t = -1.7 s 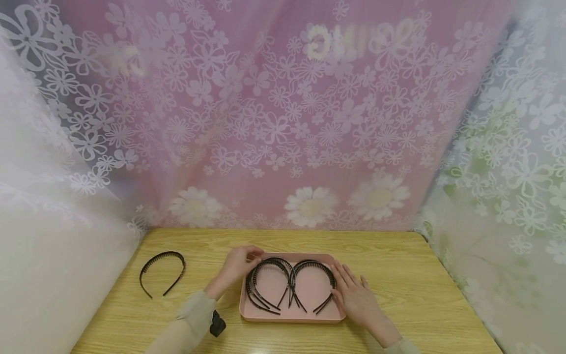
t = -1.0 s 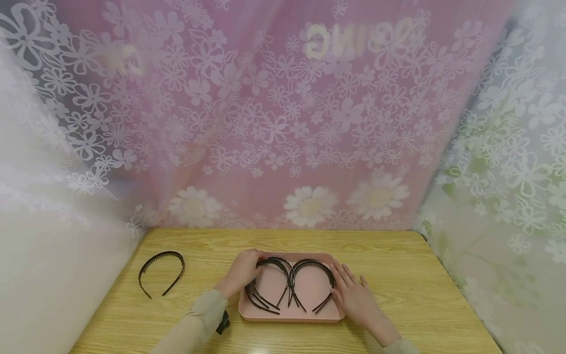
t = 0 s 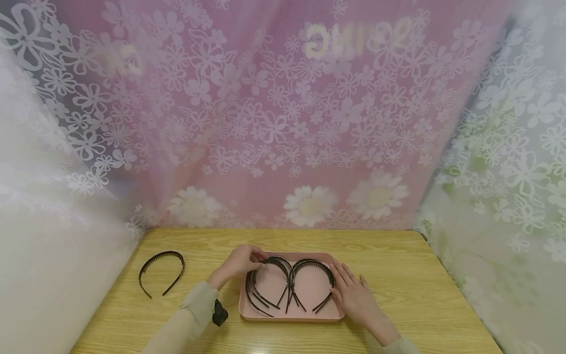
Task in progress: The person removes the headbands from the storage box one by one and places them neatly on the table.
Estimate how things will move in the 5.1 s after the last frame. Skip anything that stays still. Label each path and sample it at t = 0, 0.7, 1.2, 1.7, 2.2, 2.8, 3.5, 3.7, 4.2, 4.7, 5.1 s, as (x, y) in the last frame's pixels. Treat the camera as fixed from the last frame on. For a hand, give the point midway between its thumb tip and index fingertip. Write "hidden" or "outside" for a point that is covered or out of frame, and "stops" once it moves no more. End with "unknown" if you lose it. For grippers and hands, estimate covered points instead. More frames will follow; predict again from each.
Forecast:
black toothed headband: (269, 286) (274, 286) (272, 285) (271, 276) (266, 272) (243, 263) (219, 258) (216, 261) (212, 270) stops
left hand: (273, 262) (272, 265) (272, 263) (268, 252) (261, 248) (239, 240) (215, 240) (213, 243) (215, 247) (221, 251) (222, 250)

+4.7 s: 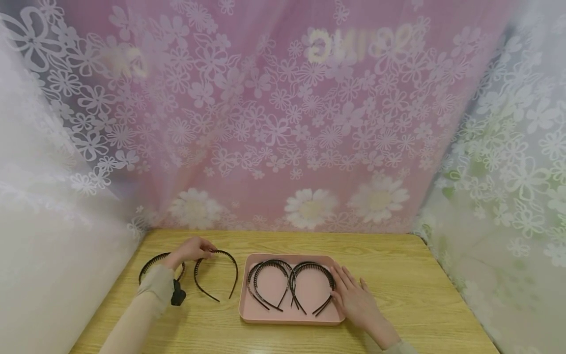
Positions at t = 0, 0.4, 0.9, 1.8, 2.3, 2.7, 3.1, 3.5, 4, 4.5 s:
left hand: (222, 252) (223, 252) (225, 253) (228, 245) (240, 239) (247, 237) (259, 243) (270, 254) (273, 262) (271, 266)

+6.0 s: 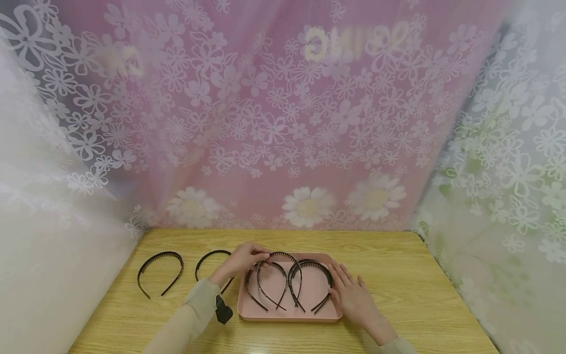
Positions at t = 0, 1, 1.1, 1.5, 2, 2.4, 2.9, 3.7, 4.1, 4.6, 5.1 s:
black toothed headband: (279, 278) (266, 267) (264, 267) (253, 267) (246, 268) (240, 270) (234, 272) (220, 278) (211, 284) (193, 290) (169, 301)
left hand: (276, 254) (262, 243) (260, 243) (250, 243) (243, 244) (238, 246) (231, 247) (222, 253) (211, 258) (194, 266) (173, 273)

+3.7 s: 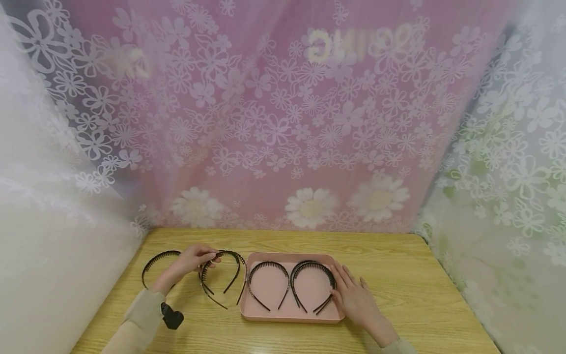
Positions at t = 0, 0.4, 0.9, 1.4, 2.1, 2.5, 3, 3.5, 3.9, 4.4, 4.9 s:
black toothed headband: (223, 277) (214, 283) (196, 289) (173, 299) (157, 322) (148, 327) (143, 325) stops
left hand: (225, 253) (214, 258) (197, 265) (176, 272) (167, 293) (160, 297) (153, 297) (153, 296) (154, 290) (164, 261) (181, 251)

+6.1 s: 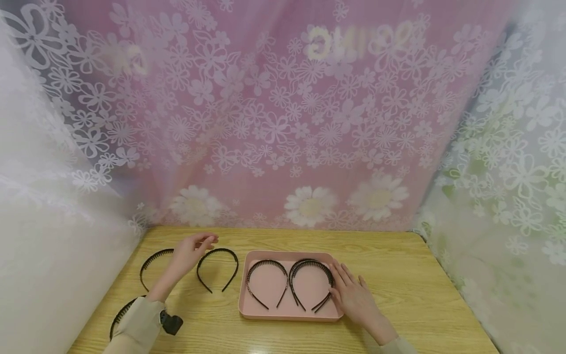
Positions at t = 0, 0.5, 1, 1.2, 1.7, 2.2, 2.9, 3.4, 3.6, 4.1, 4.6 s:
left hand: (223, 236) (242, 237) (263, 243) (269, 246) (274, 252) (274, 258) (276, 264) (274, 261) (273, 262) (273, 258) (273, 249)

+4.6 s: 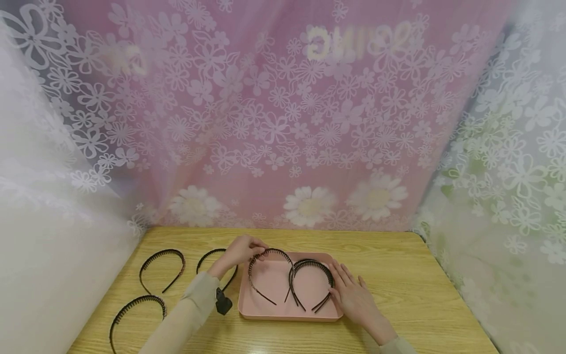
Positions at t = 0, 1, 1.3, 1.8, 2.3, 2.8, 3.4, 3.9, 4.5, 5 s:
black toothed headband: (272, 274) (258, 273) (252, 272) (239, 272) (226, 275) (217, 280) (212, 288) (210, 299) (207, 313) (201, 324)
left hand: (272, 249) (261, 245) (254, 245) (242, 246) (230, 248) (223, 253) (218, 260) (217, 272) (217, 283) (214, 291)

